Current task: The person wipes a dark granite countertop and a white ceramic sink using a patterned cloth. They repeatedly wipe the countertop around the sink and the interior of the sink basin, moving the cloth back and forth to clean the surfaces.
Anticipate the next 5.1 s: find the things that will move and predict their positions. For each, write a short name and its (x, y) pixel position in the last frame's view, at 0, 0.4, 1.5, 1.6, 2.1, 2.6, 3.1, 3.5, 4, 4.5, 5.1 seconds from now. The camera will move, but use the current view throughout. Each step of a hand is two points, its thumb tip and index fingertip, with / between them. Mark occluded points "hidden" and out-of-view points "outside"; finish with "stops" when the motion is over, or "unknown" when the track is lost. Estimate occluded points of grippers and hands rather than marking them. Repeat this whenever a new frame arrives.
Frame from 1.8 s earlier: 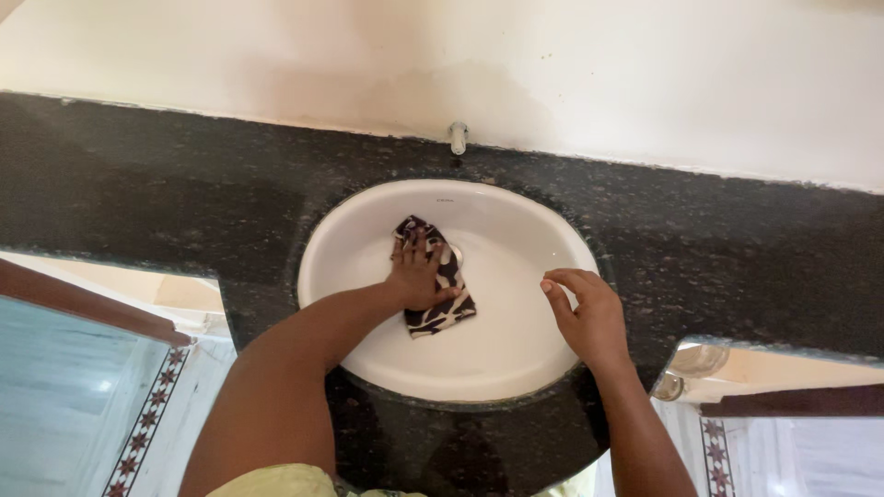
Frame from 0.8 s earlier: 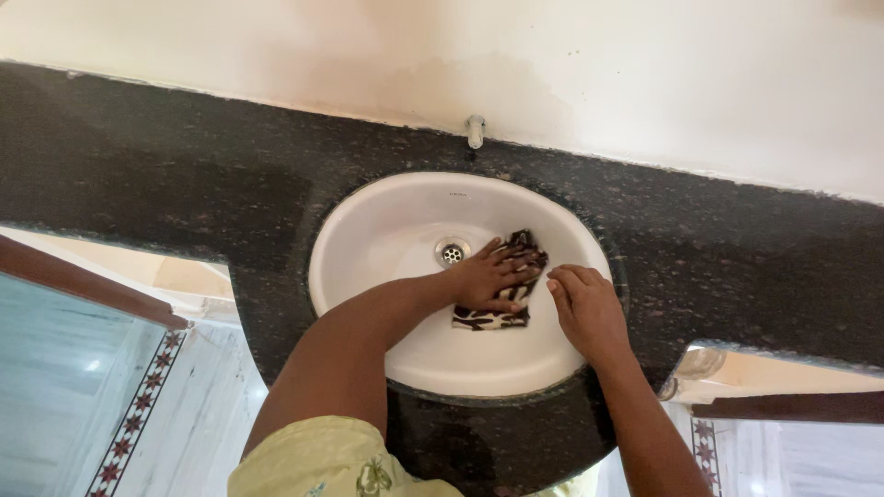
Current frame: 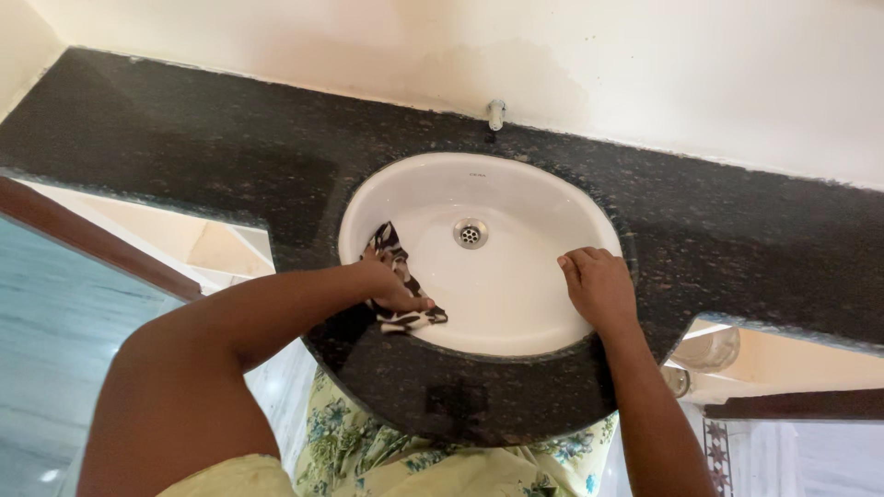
dark brown and white patterned cloth: (399, 283) (484, 343) (446, 252) (427, 255) (437, 320) (533, 303) (479, 250) (414, 251) (419, 309) (559, 322) (560, 229)
left hand: (430, 312)/(408, 271) (512, 340)/(519, 320) (464, 269)/(457, 221) (449, 273)/(435, 223) (466, 333)/(451, 296) (550, 322)/(566, 289) (496, 270)/(506, 231) (429, 277)/(413, 230) (443, 324)/(431, 291) (577, 339)/(598, 300) (546, 269)/(595, 240)
right hand: (563, 256)/(568, 260) (574, 246)/(580, 255) (561, 258)/(569, 271) (560, 257)/(570, 271) (560, 256)/(569, 269) (561, 259)/(567, 268) (552, 272)/(559, 280) (552, 270)/(563, 280) (565, 257)/(570, 267) (588, 252)/(592, 260) (589, 257)/(596, 270)

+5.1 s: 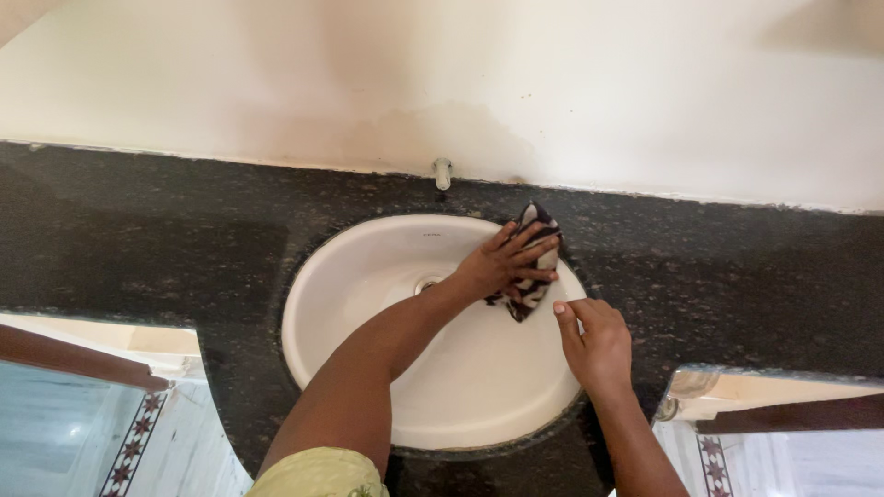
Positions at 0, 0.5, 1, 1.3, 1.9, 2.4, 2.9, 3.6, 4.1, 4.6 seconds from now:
dark brown and white patterned cloth: (526, 262) (413, 231) (324, 290) (388, 372) (520, 323) (431, 291) (371, 345) (510, 300) (398, 292) (475, 397)
left hand: (517, 304)/(562, 273) (393, 251)/(441, 235) (349, 339)/(340, 288) (401, 396)/(401, 361) (527, 348)/(540, 314) (436, 311)/(434, 266) (399, 374)/(374, 342) (519, 327)/(528, 289) (407, 330)/(395, 273) (482, 427)/(485, 375)
right hand: (555, 304)/(564, 315) (554, 299)/(563, 309) (556, 295)/(565, 302) (556, 291)/(567, 300) (551, 300)/(557, 309) (550, 300)/(558, 311) (548, 296)/(558, 311) (547, 308)/(558, 314) (545, 310)/(554, 315) (545, 320)/(553, 321)

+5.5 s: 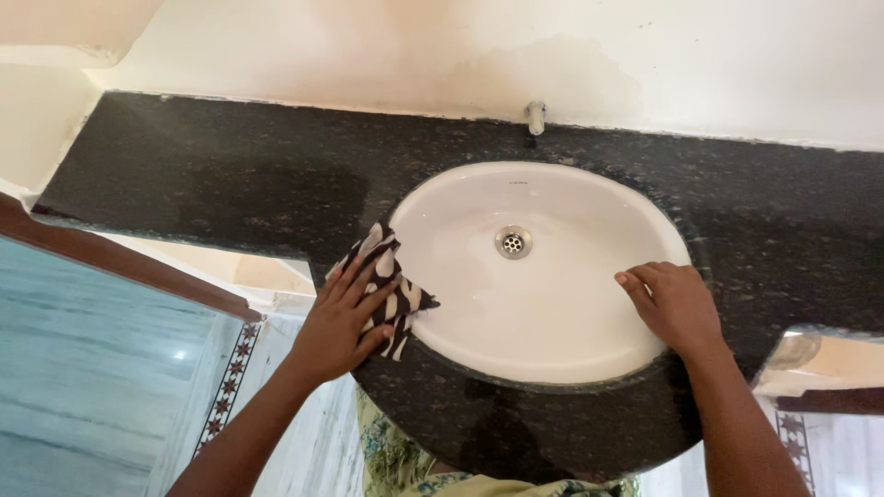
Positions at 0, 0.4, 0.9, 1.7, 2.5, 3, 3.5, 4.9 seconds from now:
dark brown and white patterned cloth: (381, 291) (479, 390) (662, 392) (678, 334) (673, 187) (533, 166) (425, 148) (458, 373)
left hand: (396, 327)/(397, 279) (488, 464)/(516, 418) (653, 489)/(718, 424) (716, 377)/(721, 322) (664, 201)/(655, 156) (519, 191)/(510, 138) (400, 150)/(395, 118) (438, 440)/(386, 376)
right hand: (622, 277)/(628, 281) (628, 265)/(631, 268) (762, 347)/(733, 333) (685, 386)/(701, 350) (650, 215)/(652, 176) (520, 194)/(515, 150) (401, 160)/(402, 126) (442, 433)/(408, 383)

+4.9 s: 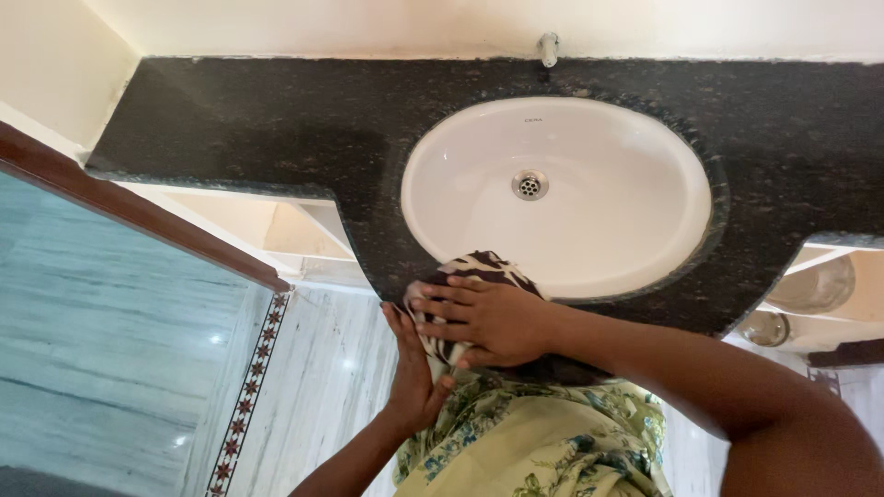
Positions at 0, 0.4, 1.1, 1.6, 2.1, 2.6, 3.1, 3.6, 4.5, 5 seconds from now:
dark brown and white patterned cloth: (470, 311) (613, 344) (723, 274) (721, 150) (617, 119) (676, 102) (812, 98) outside outside outside
left hand: (453, 373)/(402, 315) (507, 397)/(537, 365) (710, 331)/(688, 245) (678, 174)/(673, 101) (587, 170)/(583, 108) (655, 136)/(643, 88) (812, 154)/(794, 89) outside outside outside
right hand: (456, 363)/(423, 321) (579, 421)/(546, 367) (706, 291)/(698, 248) (681, 154)/(682, 112) (595, 135)/(594, 90) (662, 131)/(648, 99) (815, 116)/(797, 87) outside outside outside

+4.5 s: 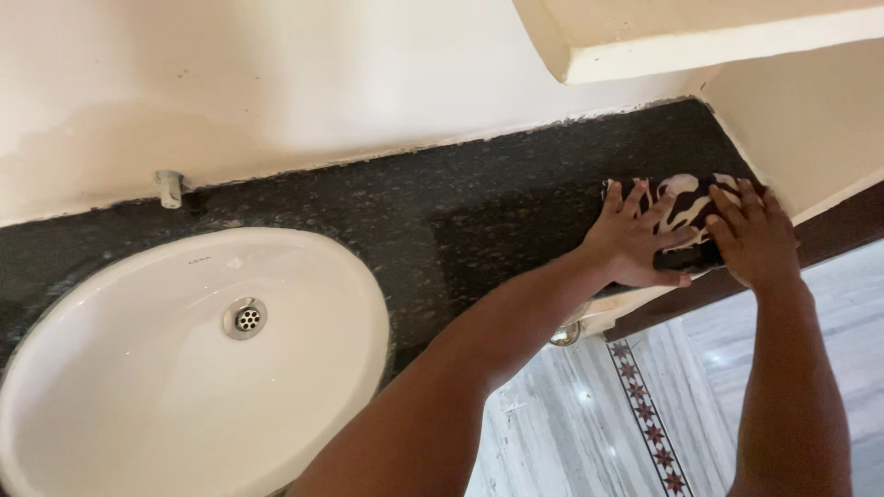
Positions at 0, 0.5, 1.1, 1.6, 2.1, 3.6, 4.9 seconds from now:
dark brown and white patterned cloth: (687, 221) (664, 243) (553, 289) (462, 324) (415, 419) (666, 203) (463, 290)
left hand: (688, 288)/(694, 233) (599, 285)/(668, 278) (517, 387)/(531, 303) (443, 438)/(443, 338) outside/(398, 440) (651, 231)/(663, 208) (476, 360)/(449, 284)
right hand: (712, 215)/(716, 184) (687, 247)/(697, 227) (565, 289)/(597, 266) (466, 335)/(499, 300) (430, 435)/(477, 385) (676, 208)/(698, 180) (461, 316)/(461, 273)

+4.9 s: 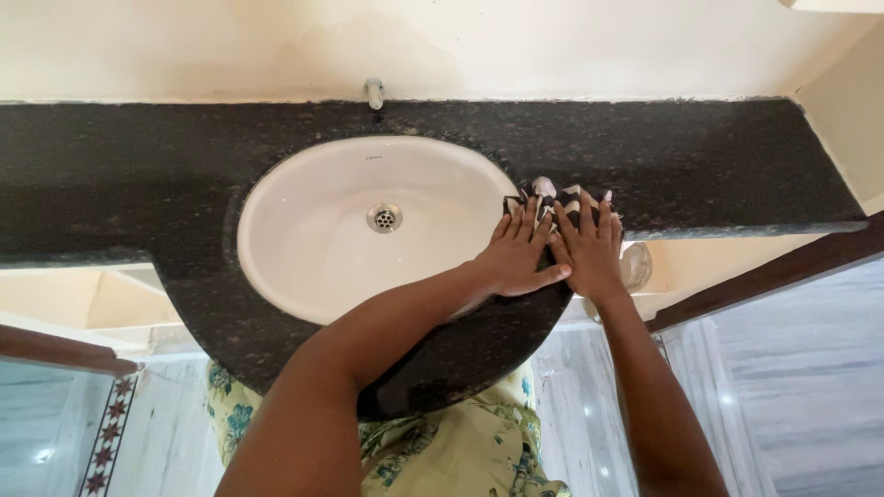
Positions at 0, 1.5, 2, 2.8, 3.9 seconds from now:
dark brown and white patterned cloth: (559, 217) (474, 335) (371, 339) (252, 266) (273, 278)
left hand: (566, 271)/(546, 212) (459, 390)/(470, 308) (347, 363)/(360, 304) (235, 218)/(245, 195) (282, 244)/(268, 212)
right hand: (553, 239)/(557, 204) (492, 382)/(447, 373) (359, 406)/(318, 383) (220, 315)/(195, 263) (240, 325)/(250, 301)

